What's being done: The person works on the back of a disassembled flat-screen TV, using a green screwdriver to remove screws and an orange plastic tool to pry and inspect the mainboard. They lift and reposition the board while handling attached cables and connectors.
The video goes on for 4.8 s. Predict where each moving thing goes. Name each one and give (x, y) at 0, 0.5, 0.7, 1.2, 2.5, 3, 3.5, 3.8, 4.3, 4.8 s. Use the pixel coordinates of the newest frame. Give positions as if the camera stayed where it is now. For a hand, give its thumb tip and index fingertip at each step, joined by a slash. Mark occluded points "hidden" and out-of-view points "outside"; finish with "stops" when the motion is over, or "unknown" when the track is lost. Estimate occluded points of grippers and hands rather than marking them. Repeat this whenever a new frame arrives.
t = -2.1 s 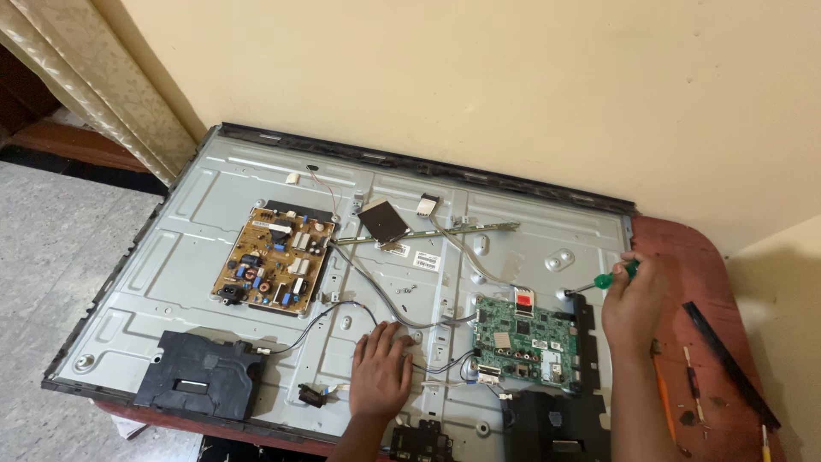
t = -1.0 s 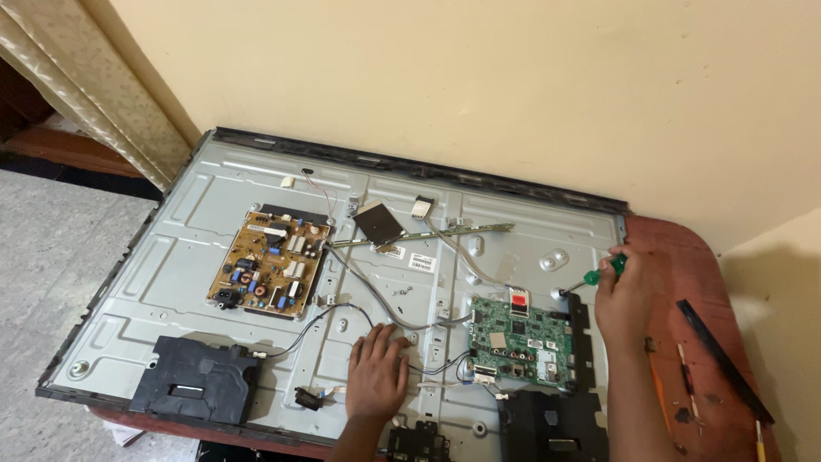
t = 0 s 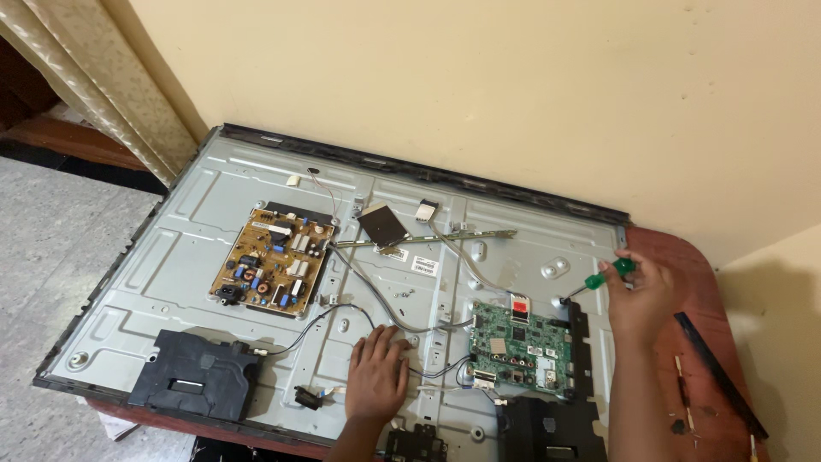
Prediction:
green-handled screwdriver: (595, 281) (593, 280) (589, 275) (557, 288) (554, 284) (600, 359) (585, 356) (606, 353) (636, 392) (640, 382)
green mainboard with black bracket: (525, 349) (525, 349) (525, 349) (525, 349) (525, 349) (525, 350) (524, 350) (531, 353) (543, 358) (549, 344)
small pale square heat sink: (498, 345) (498, 345) (498, 345) (498, 345) (498, 345) (498, 345) (498, 345) (497, 345) (506, 348) (513, 334)
white flat ribbon cable: (462, 255) (462, 255) (462, 255) (462, 255) (462, 255) (462, 255) (462, 255) (460, 256) (475, 263) (480, 257)
left hand: (405, 360)/(403, 346) (404, 361)/(404, 347) (405, 360)/(403, 347) (402, 361)/(401, 347) (398, 363)/(398, 349) (403, 360)/(402, 349) (405, 360)/(403, 347) (404, 360)/(402, 347) (409, 363)/(404, 347) (414, 386)/(410, 364)
right hand: (606, 268)/(622, 258) (599, 273)/(615, 248) (595, 270)/(612, 247) (546, 292)/(555, 289) (537, 282)/(554, 274) (567, 361)/(595, 350) (564, 364)/(583, 364) (581, 358)/(613, 344) (614, 367)/(613, 360) (621, 351)/(625, 346)

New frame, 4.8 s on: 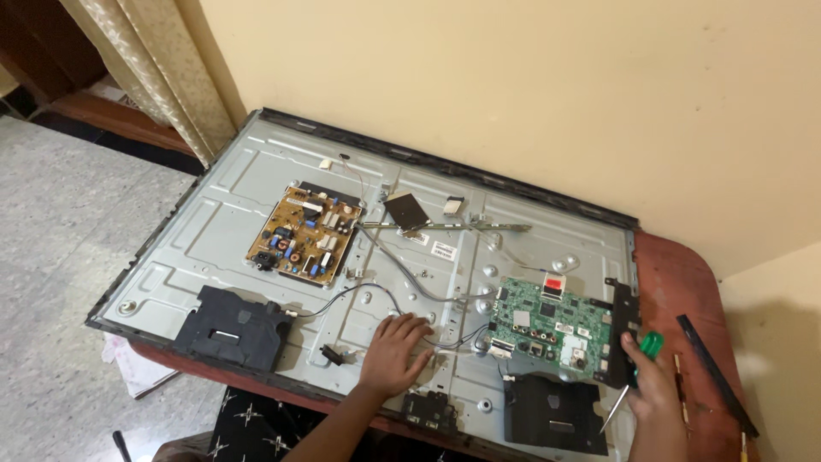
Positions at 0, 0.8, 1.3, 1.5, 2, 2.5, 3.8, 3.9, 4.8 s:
green-handled screwdriver: (638, 368) (604, 359) (627, 368) (628, 381) (639, 387) hidden (633, 404) (628, 408) (678, 392)
green mainboard with black bracket: (554, 329) (534, 327) (544, 332) (539, 335) (532, 343) (421, 364) (555, 347) (552, 351) (571, 344)
small pale square heat sink: (521, 318) (504, 319) (508, 322) (501, 324) (453, 322) (392, 318) (395, 300) (395, 301) hidden
white flat ribbon cable: (494, 246) (477, 244) (482, 247) (484, 248) (470, 248) (422, 266) (487, 267) (484, 268) (510, 267)
left hand: (430, 351)/(427, 333) (426, 351)/(426, 346) (433, 343)/(434, 331) (448, 335)/(451, 326) (455, 343)/(464, 337) (424, 324)/(459, 336) (387, 299)/(387, 293) (389, 300)/(388, 292) (453, 303)/(472, 247)
right hand: (622, 339)/(626, 335) (581, 332)/(584, 338) (609, 343)/(607, 337) (612, 353)/(615, 344) (602, 375)/(616, 359) (382, 447)/(385, 420) (630, 375)/(621, 365) (628, 373)/(615, 365) (664, 360)/(659, 339)

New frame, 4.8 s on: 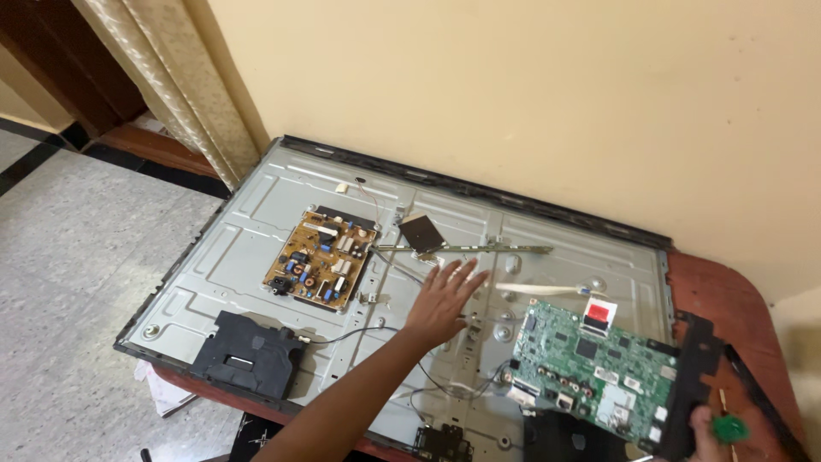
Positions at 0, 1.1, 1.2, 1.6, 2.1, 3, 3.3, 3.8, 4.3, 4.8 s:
green-handled screwdriver: (726, 431) (601, 397) (585, 407) (577, 435) (593, 424) (586, 405) (592, 397) (573, 413) (600, 453) (639, 420)
green mainboard with black bracket: (600, 372) (504, 369) (492, 376) (479, 403) (477, 394) (478, 324) (466, 299) (509, 358) (511, 383) (498, 373)
black speaker box: (571, 439) (571, 439) (571, 439) (571, 439) (571, 439) (566, 410) (574, 401) (555, 430) (553, 445) (544, 440)
white flat ribbon cable: (532, 289) (428, 296) (419, 307) (411, 337) (435, 333) (420, 293) (392, 300) (450, 316) (463, 327) (452, 320)
left hand: (470, 327)/(488, 269) (389, 299)/(393, 297) (381, 307)/(387, 305) (359, 364)/(396, 319) (428, 366)/(432, 363) (428, 338)/(429, 333) (420, 333)/(417, 314) (455, 349)/(460, 344) (464, 354)/(470, 351) (453, 346)/(456, 344)
right hand: (707, 394)/(702, 368) (589, 380)/(578, 366) (570, 384)/(562, 374) (558, 418)/(559, 395) (575, 402)/(570, 395) (597, 454)/(570, 373) (602, 445)/(577, 364) outside/(574, 392) outside/(598, 417) outside/(557, 386)

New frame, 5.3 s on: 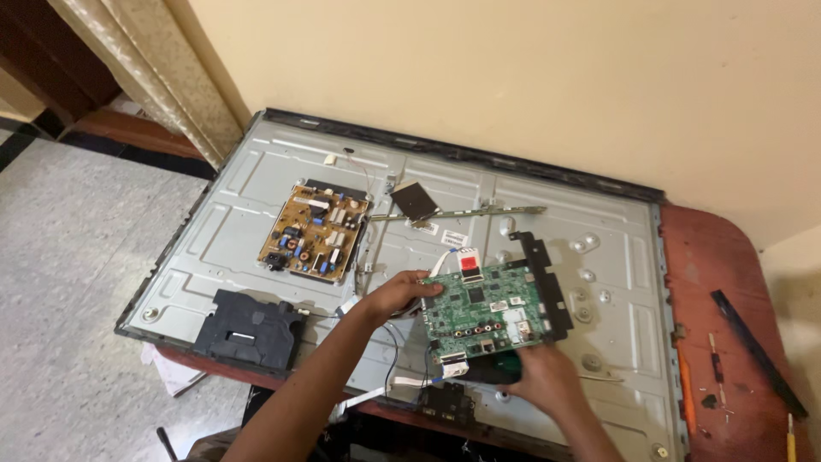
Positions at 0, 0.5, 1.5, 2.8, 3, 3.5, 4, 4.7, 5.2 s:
green-handled screwdriver: (593, 377) (618, 410) (585, 388) stops
green mainboard with black bracket: (485, 308) (491, 347) (502, 350) (504, 351) (504, 351) (503, 351) (505, 355) (499, 351) (496, 353)
orange plastic brush tool: (685, 385) (685, 385) (685, 385) (685, 385) (685, 385) (689, 374) (731, 384) (526, 363) (515, 355)
white flat ribbon cable: (439, 266) (457, 292) (432, 300) stops
left hand: (437, 288)/(442, 289) (453, 313)/(456, 304) (448, 354)/(433, 352) (438, 351)/(435, 332) (428, 342)/(423, 327) (453, 373)/(439, 342) (437, 344)/(431, 324) (447, 377)/(455, 347) (453, 393)/(454, 348)
right hand: (501, 395)/(510, 341) (609, 417)/(613, 388) (680, 366)/(686, 358) (683, 392)/(684, 395) (681, 387)/(684, 393) (682, 383)/(691, 378) (695, 388)/(709, 369) (540, 410)/(533, 376) (532, 403)/(524, 364)

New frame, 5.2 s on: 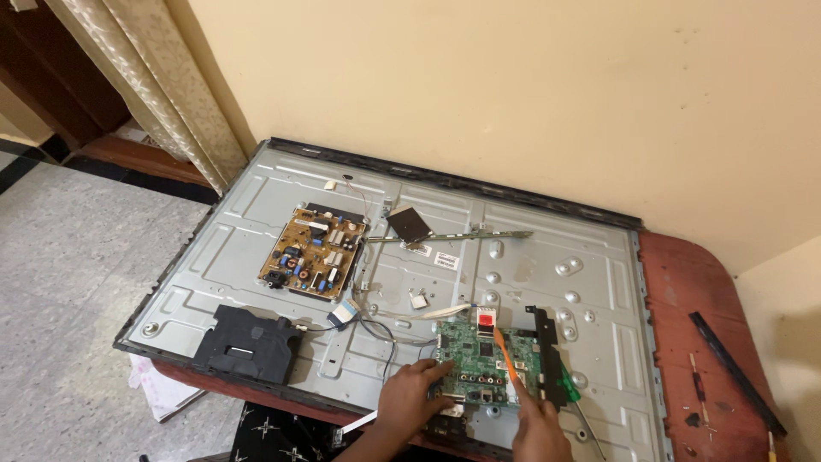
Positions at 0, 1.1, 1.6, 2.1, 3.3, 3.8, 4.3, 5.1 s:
orange plastic brush tool: (508, 361) (493, 359) (479, 345) (466, 345) (510, 381) (544, 382) (543, 378) (550, 364)
left hand: (451, 407)/(450, 363) (447, 407)/(450, 362) (449, 406)/(451, 363) (448, 405)/(438, 339) stops
right hand: (527, 420)/(518, 381) (507, 413)/(502, 375) (497, 398)/(490, 363) (487, 396)/(477, 362) (525, 443)/(519, 407) (556, 456)/(551, 412) (554, 452)/(550, 405) (554, 423)/(553, 387)

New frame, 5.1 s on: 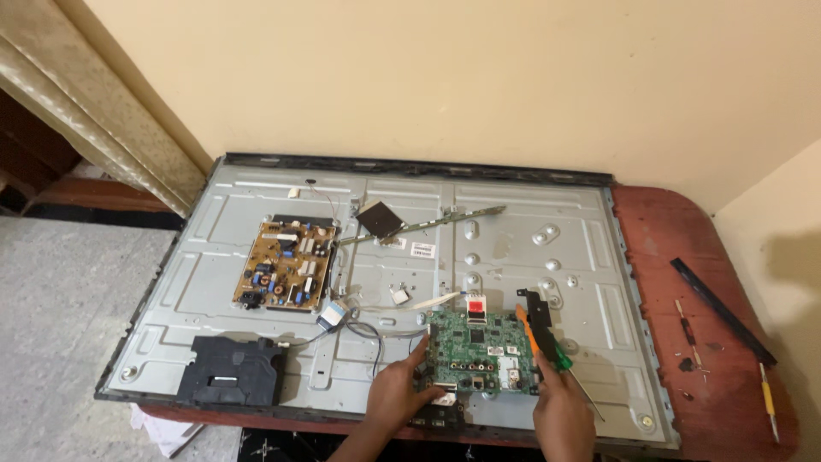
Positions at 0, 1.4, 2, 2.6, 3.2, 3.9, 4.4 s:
orange plastic brush tool: (530, 336) (544, 319) (509, 362) (505, 346) (518, 367) (529, 364) (510, 364)
right hand: (545, 391)/(539, 356) (561, 365)/(557, 334) (542, 424)/(524, 386) (534, 400)/(523, 360) (553, 419)/(537, 388) (577, 391)/(554, 368) (551, 388)/(536, 368)

